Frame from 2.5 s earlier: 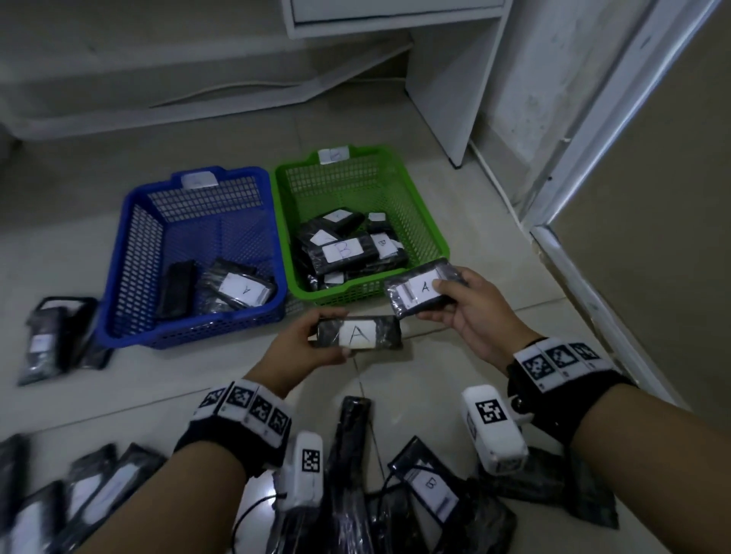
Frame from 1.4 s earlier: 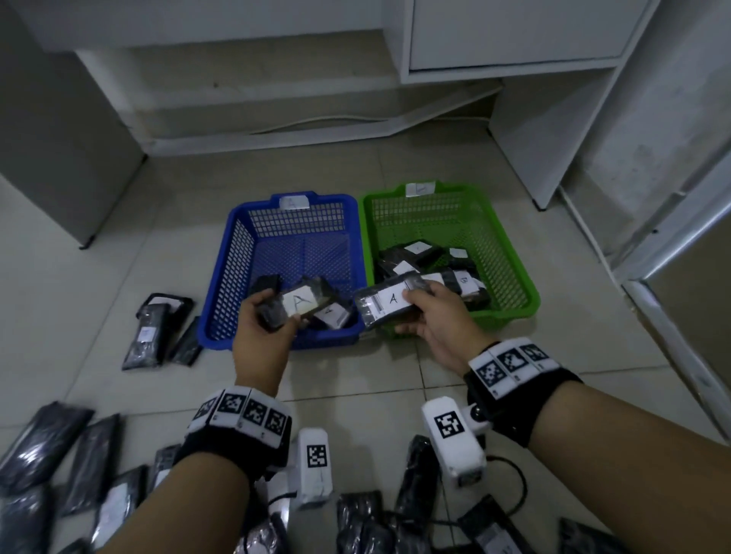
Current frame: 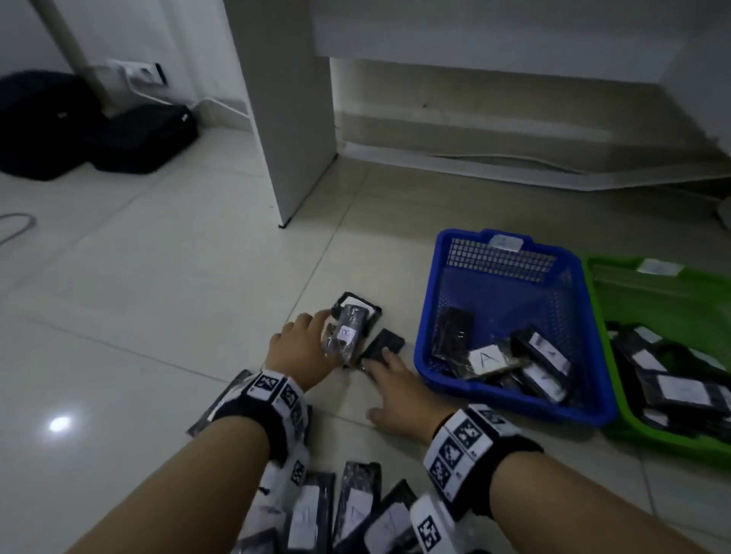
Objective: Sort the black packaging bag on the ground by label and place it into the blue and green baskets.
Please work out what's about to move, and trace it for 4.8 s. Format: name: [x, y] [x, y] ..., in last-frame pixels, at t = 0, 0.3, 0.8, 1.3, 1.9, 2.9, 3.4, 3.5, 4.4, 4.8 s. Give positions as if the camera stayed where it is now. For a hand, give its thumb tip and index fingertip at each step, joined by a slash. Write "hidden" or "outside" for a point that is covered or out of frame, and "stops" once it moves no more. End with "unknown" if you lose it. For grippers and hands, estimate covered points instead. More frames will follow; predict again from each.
shiny black bag with small B label: [347, 331] [352, 335] [321, 326] [393, 328] [462, 330] [447, 330] [447, 330] [447, 330] hidden hidden
flat black bag labeled B: [383, 346] [382, 359] [382, 371] [460, 359] [488, 356] stops
long black bag labeled A: [358, 500] [358, 500] [358, 500] hidden hidden [367, 497] [400, 460] [449, 440] [722, 420] [642, 403]
wide black bag labeled A: [383, 525] [383, 525] [383, 525] [383, 525] hidden [385, 530] [461, 422] [511, 403] outside [667, 368]
left hand: [338, 350]/[325, 315] [347, 359]/[334, 339] [331, 351]/[330, 347] [404, 356]/[405, 347] [461, 348]/[455, 334] [359, 511]/[375, 439] [388, 426]/[386, 412] [426, 408]/[423, 393] [649, 404]/[664, 395] [583, 383]/[590, 367]
right hand: [368, 410]/[362, 357] [377, 399]/[363, 364] [404, 373]/[396, 360] [481, 368]/[483, 350] [523, 369]/[537, 338] [396, 531]/[395, 501] [501, 439]/[488, 429] [550, 421]/[533, 408] outside outside/[721, 385]

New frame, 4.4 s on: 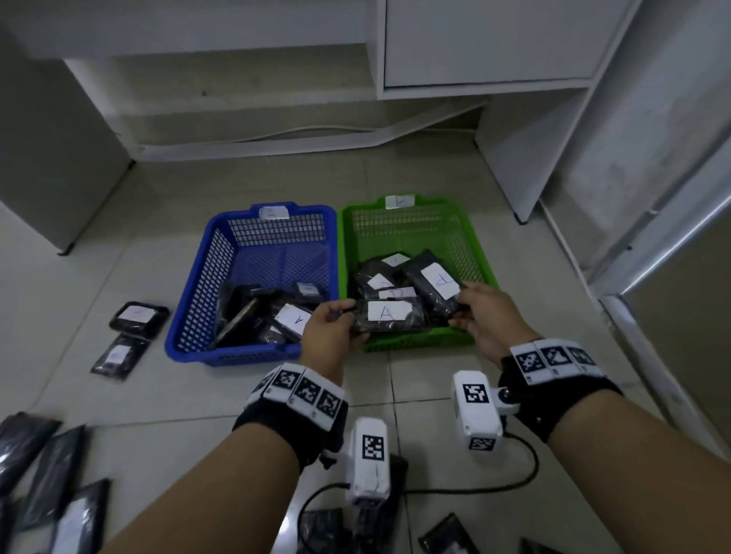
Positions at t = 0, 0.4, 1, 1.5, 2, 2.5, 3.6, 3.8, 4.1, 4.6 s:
long black bag labeled A: [389, 313] [333, 319] [273, 320] [278, 331] stops
wide black bag labeled A: [436, 282] [378, 283] [310, 288] [315, 281] stops
small black bag labeled B: hidden hidden hidden hidden hidden [156, 493] [178, 394] [218, 360] [337, 316] [384, 316]
large black bag labeled B: [203, 531] [203, 531] [203, 531] [203, 531] [203, 531] [193, 499] [250, 382] [300, 341] [416, 294] [432, 292]
left hand: [347, 318]/[352, 308] [289, 319]/[296, 304] [245, 326]/[236, 304] [245, 337]/[242, 337] [201, 500]/[200, 463] [184, 518]/[168, 488] [171, 405]/[161, 382] [214, 367]/[206, 357] [326, 320]/[320, 305] [370, 328]/[374, 309]
right hand: [455, 300]/[449, 289] [400, 296]/[391, 285] [326, 306]/[325, 281] [308, 331]/[291, 323] [260, 444]/[243, 445] [193, 501]/[197, 475] [280, 377]/[263, 361] [336, 331]/[323, 321] [436, 304]/[432, 284] [436, 334]/[429, 313]

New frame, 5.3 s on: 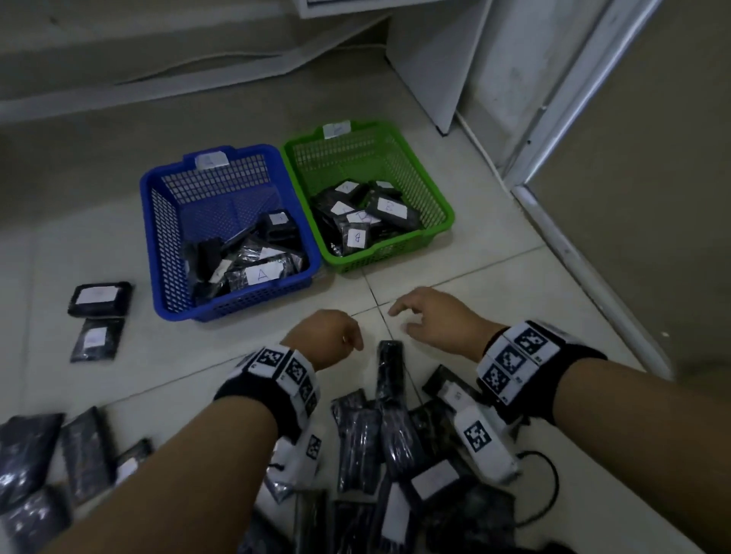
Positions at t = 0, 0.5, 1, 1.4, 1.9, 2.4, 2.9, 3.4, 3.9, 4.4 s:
flat black bag labeled A: [360, 448] [360, 448] [342, 363] [361, 342] [341, 335] [219, 267] [204, 272] stops
narrow black bag with small A label: [391, 369] [391, 384] [407, 324] [412, 312] [390, 305] [295, 254] [273, 255] [274, 248] stops
wide black bag labeled A: hidden [189, 517] [189, 517] [189, 517] [189, 517] [189, 517] [189, 517] [197, 514] [193, 485] [221, 323]
small square black bag labeled B: [287, 466] [287, 466] [287, 466] [287, 466] [287, 466] [287, 466] [287, 466] [285, 468] [264, 430] [297, 324]
left hand: [349, 344]/[360, 349] [365, 444]/[362, 410] [325, 339]/[333, 337] [356, 319]/[358, 299] [326, 321]/[324, 313] [212, 275]/[202, 257] [209, 311]/[212, 290] [203, 532]/[212, 487] [192, 463]/[182, 464] [182, 329]/[181, 326]
right hand: [407, 326]/[390, 314] [406, 372]/[378, 365] [413, 319]/[397, 331] [424, 311]/[405, 312] [400, 315]/[385, 308] [306, 257]/[303, 253] [281, 286]/[280, 269] [280, 476]/[264, 448] [267, 423]/[272, 407] [304, 322]/[305, 318]

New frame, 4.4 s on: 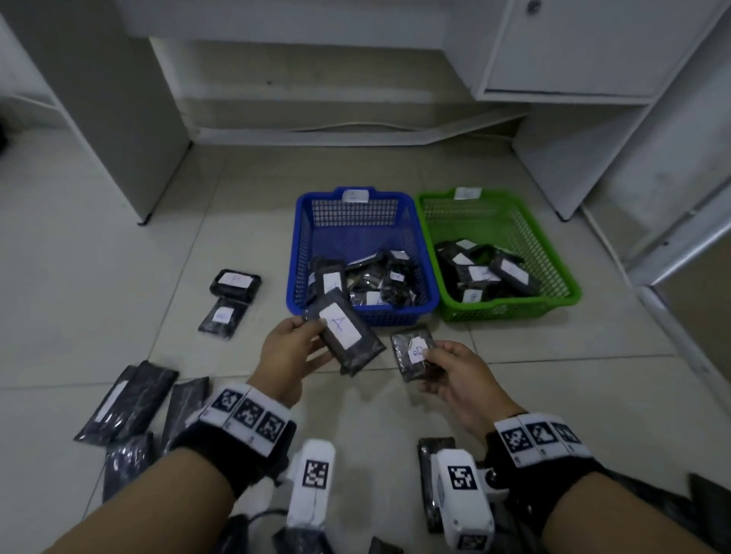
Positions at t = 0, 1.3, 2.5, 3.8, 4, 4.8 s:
wide black bag labeled A: [343, 330] [353, 262] stops
small square black bag labeled B: [415, 352] [485, 270] stops
black bag labeled B: [432, 480] [445, 488] [459, 350] [460, 260] stops
black bag labeled B with barcode: [560, 485] [560, 485] [519, 361] [510, 267] [519, 264] [519, 264]
glossy black bag with white label: hidden [658, 499] [658, 499] [658, 499] [658, 499] [671, 510]
left hand: [321, 322]/[321, 319] [436, 486]/[464, 454] [436, 352]/[433, 337] [482, 281]/[471, 267] [496, 301]/[479, 294] [643, 502]/[634, 456]
right hand: [423, 352]/[424, 348] [560, 437]/[556, 424] [531, 371]/[532, 358] [537, 293]/[531, 274] [551, 308]/[543, 291] [704, 506]/[697, 469]

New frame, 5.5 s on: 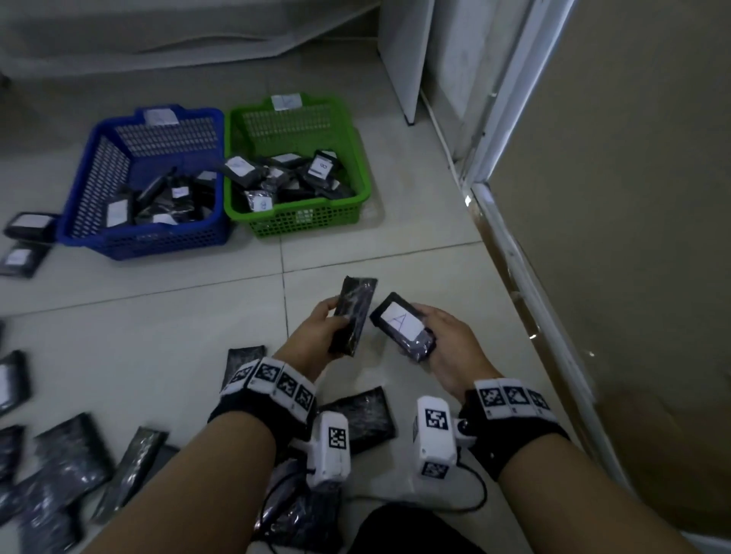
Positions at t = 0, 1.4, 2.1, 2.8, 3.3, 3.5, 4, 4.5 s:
glossy black bag with white label: [354, 314] [100, 201] [132, 209] stops
black bag labeled A: [403, 326] [200, 196] [157, 179] [163, 174] stops
slim dark bag labeled B: [130, 472] [130, 472] [130, 472] [130, 472] [137, 441] [125, 395] [138, 348] [182, 232]
long black bag labeled B: [242, 363] [242, 363] [242, 363] [242, 363] [220, 378] [200, 344] [212, 309] [265, 226]
left hand: [351, 311]/[350, 302] [75, 212]/[54, 204] [118, 239]/[100, 210] [151, 394]/[162, 380] [137, 467]/[147, 427] [132, 410]/[128, 391] [128, 379]/[117, 364] [164, 257]/[171, 246]
right hand: [420, 320]/[406, 309] [219, 200]/[222, 186] [173, 210]/[169, 196] [236, 351]/[201, 351] [245, 364]/[229, 362] [227, 351]/[217, 335] [233, 319]/[228, 295] [280, 230]/[286, 219]

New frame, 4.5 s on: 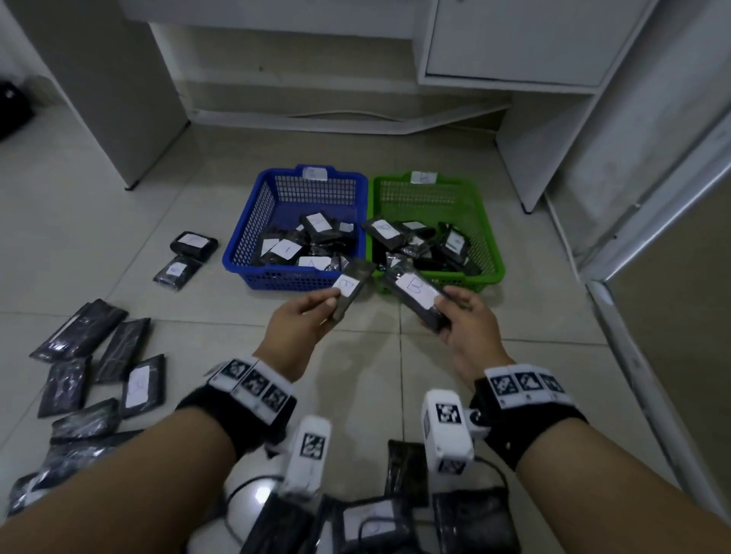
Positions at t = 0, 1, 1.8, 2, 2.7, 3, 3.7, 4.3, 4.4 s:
slim dark bag labeled B: [349, 286] [414, 231] stops
long black bag labeled B: [418, 294] [453, 237] stops
large black bag labeled A: [278, 525] hidden [286, 532] [284, 504] [324, 420] [327, 426] [258, 243] [270, 236] [273, 234]
short black bag labeled A: [407, 471] [407, 471] [403, 474] [412, 457] [405, 417] [391, 415] [327, 245] [322, 223] [319, 231]
left hand: [332, 306]/[337, 296] [399, 279]/[406, 265] outside/[298, 485] [290, 519]/[283, 463] [326, 410]/[346, 408] [336, 434]/[345, 407] [258, 257]/[241, 243] [273, 258]/[273, 241] [276, 261]/[278, 250]
right hand: [437, 301]/[445, 293] [463, 289]/[455, 275] [418, 502]/[386, 457] [426, 469]/[416, 433] [436, 416]/[419, 409] [411, 421]/[413, 387] [340, 254]/[340, 249] [332, 251]/[323, 241] [336, 255]/[328, 248]

